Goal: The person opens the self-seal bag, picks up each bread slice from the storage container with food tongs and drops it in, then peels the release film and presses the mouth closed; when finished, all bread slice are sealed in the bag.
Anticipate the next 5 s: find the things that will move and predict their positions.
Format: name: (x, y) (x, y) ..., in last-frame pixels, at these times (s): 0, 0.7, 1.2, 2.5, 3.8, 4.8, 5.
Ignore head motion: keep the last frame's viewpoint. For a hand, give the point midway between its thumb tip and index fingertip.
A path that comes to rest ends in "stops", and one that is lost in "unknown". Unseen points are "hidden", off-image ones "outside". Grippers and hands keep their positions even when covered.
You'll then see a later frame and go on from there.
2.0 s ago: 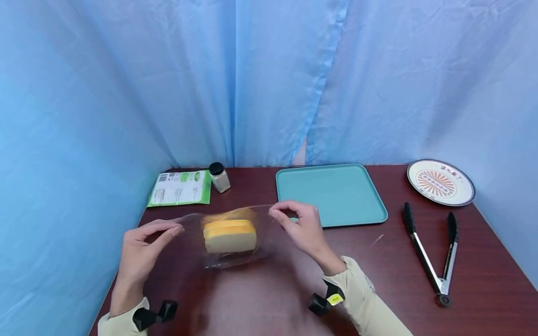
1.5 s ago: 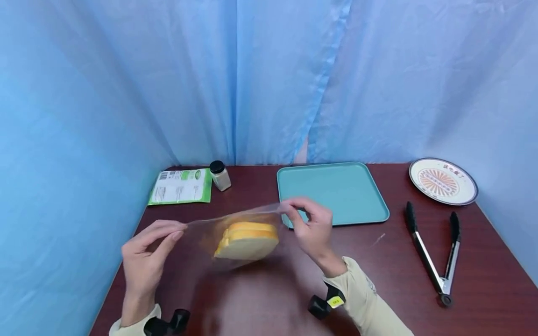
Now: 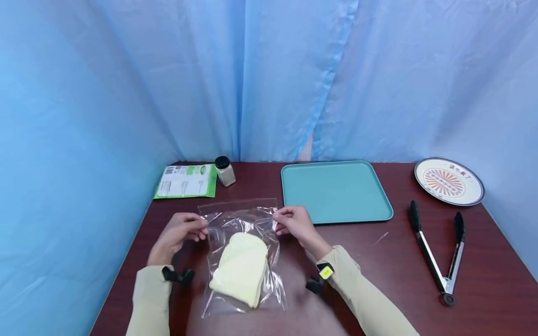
clear self-seal bag with bread slices: (242, 259) (244, 250) stops
left hand: (213, 222) (221, 207) (222, 206) (219, 199) stops
right hand: (277, 216) (273, 201) (276, 200) stops

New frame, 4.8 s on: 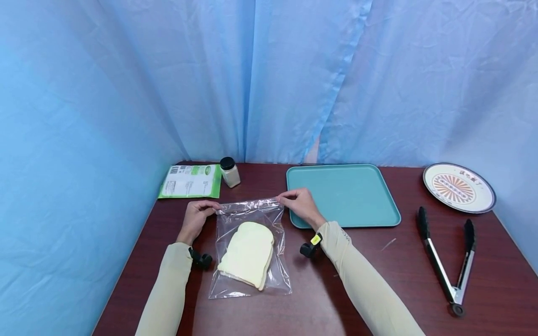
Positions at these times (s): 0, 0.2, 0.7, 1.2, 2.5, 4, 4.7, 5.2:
left hand: (223, 206) (224, 203) (227, 202) (226, 206) (237, 204) (229, 211) (221, 212) (220, 209)
right hand: (280, 197) (280, 198) (280, 199) (281, 198) (270, 199) (282, 206) (289, 205) (289, 205)

